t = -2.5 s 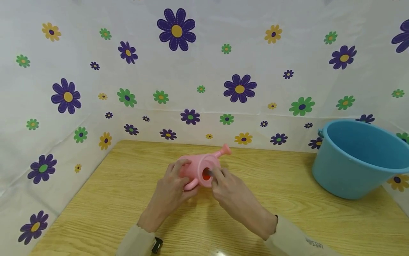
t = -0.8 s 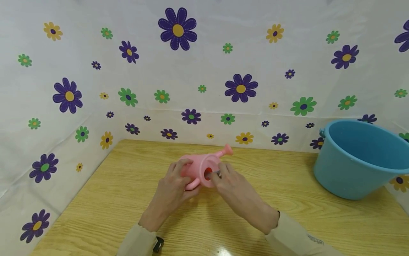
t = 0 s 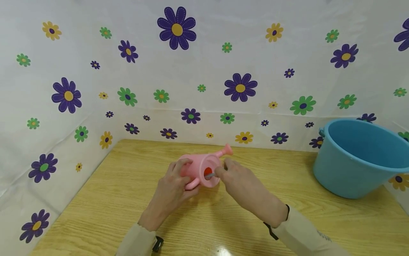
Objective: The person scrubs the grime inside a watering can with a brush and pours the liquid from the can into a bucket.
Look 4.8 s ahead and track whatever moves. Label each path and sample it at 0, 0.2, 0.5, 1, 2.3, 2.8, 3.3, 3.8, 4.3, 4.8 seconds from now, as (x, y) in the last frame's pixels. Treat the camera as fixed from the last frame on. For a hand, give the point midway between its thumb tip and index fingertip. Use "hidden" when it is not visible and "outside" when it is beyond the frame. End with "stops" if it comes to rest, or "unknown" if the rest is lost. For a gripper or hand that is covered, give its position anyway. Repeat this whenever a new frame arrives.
right hand: (215, 174) (214, 175) (215, 174) (213, 172) (207, 176) (210, 176) (211, 176) (207, 176) (205, 176) (201, 177)

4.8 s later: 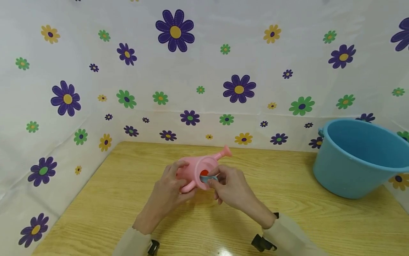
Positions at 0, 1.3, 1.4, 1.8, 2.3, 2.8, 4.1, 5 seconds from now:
right hand: (201, 178) (214, 176) (216, 176) (218, 175) (215, 175) (209, 173) (204, 171) (212, 174)

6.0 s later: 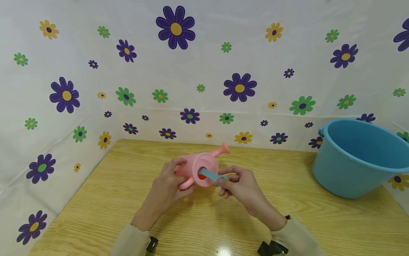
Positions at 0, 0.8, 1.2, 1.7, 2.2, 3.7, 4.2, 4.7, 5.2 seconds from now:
right hand: (211, 174) (204, 174) (203, 172) (203, 173) (206, 173) (204, 174) stops

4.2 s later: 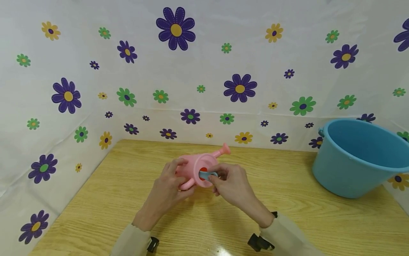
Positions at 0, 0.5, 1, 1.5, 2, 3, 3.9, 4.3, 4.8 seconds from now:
right hand: (201, 174) (199, 174) (202, 174) (206, 174) (210, 177) (208, 176) (202, 174) (203, 174) (209, 173)

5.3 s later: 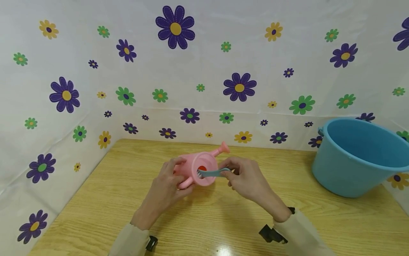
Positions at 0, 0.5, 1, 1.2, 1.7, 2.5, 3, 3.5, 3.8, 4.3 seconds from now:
right hand: (213, 170) (213, 169) (210, 170) (207, 171) (202, 174) (206, 173) (209, 172) (211, 172) (210, 173) (206, 174)

